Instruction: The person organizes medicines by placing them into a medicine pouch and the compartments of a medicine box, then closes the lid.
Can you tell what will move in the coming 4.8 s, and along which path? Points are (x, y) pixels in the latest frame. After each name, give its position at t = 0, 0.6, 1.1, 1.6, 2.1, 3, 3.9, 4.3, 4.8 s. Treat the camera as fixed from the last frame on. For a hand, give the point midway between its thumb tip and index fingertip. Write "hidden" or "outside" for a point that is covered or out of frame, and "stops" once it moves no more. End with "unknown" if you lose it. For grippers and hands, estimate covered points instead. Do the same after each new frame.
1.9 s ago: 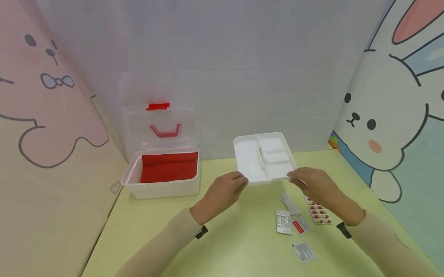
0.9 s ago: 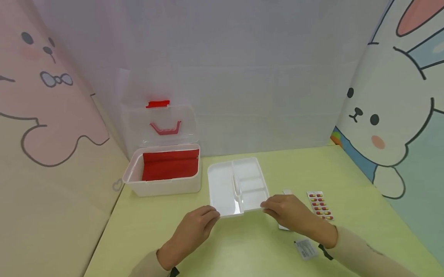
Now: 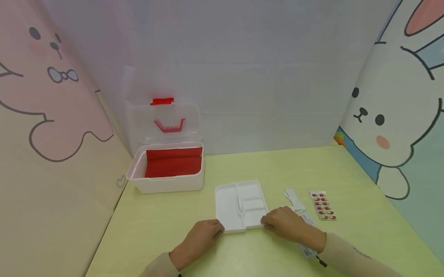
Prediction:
left hand: (222, 232) (224, 232) (232, 234) (231, 233) (220, 224) (211, 205) (217, 197) (217, 191) (215, 211)
right hand: (264, 227) (258, 218) (243, 184) (241, 183) (252, 181) (266, 197) (269, 207) (267, 200) (283, 190)

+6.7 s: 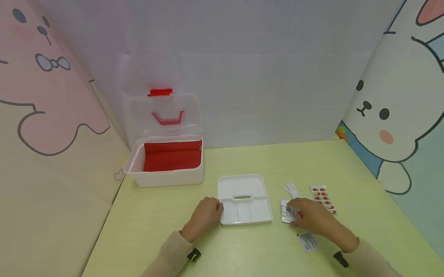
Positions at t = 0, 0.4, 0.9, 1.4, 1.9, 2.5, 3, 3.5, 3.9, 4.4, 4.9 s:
silver pill blister pack: (287, 212) (287, 212) (287, 210) (285, 204) (284, 188) (265, 195) (260, 206) (261, 211) stops
right hand: (289, 215) (287, 218) (287, 217) (290, 202) (287, 185) (266, 187) (258, 197) (259, 200) (259, 201) (261, 197) (278, 187)

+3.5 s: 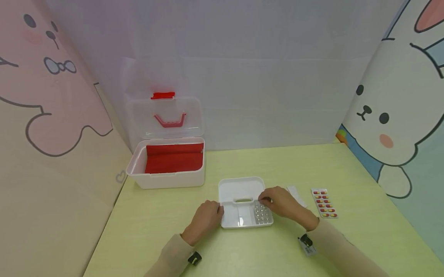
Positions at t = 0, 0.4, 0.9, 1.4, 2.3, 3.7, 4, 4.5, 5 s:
white wrapped adhesive bandage: (295, 194) (295, 194) (295, 194) (295, 194) (295, 194) (293, 191) (294, 191) (294, 189) (293, 180)
right hand: (260, 202) (260, 203) (262, 200) (279, 190) (301, 194) (294, 196) (297, 195) (297, 187) (295, 176)

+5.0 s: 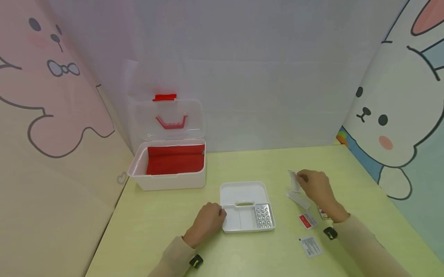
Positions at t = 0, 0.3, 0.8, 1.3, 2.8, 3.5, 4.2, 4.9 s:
white wrapped adhesive bandage: (294, 181) (287, 179) (271, 187) (251, 205) (245, 216) stops
right hand: (296, 177) (290, 175) (274, 183) (253, 202) (250, 213) (270, 197) (297, 199) (303, 221)

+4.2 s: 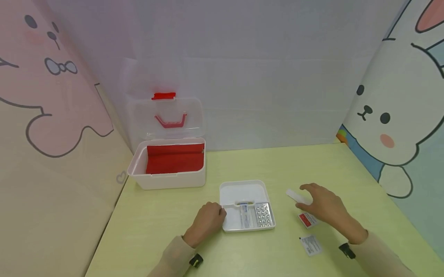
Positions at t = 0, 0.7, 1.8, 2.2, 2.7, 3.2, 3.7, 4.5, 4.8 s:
red and white wipe packet: (307, 219) (307, 219) (304, 218) (304, 210) (292, 195) (277, 193) (262, 191) (242, 204) (239, 212)
right hand: (298, 199) (304, 220) (302, 219) (302, 211) (291, 194) (275, 191) (260, 190) (244, 200) (239, 207)

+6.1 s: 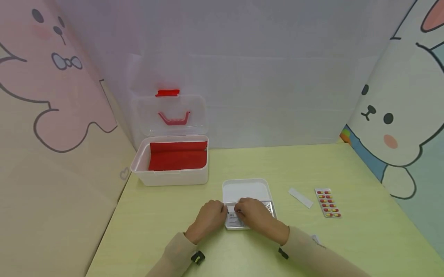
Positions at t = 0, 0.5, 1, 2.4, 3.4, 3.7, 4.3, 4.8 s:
right hand: (236, 213) (238, 209) (245, 200) (296, 184) (296, 195) (296, 196) (299, 219) (304, 241)

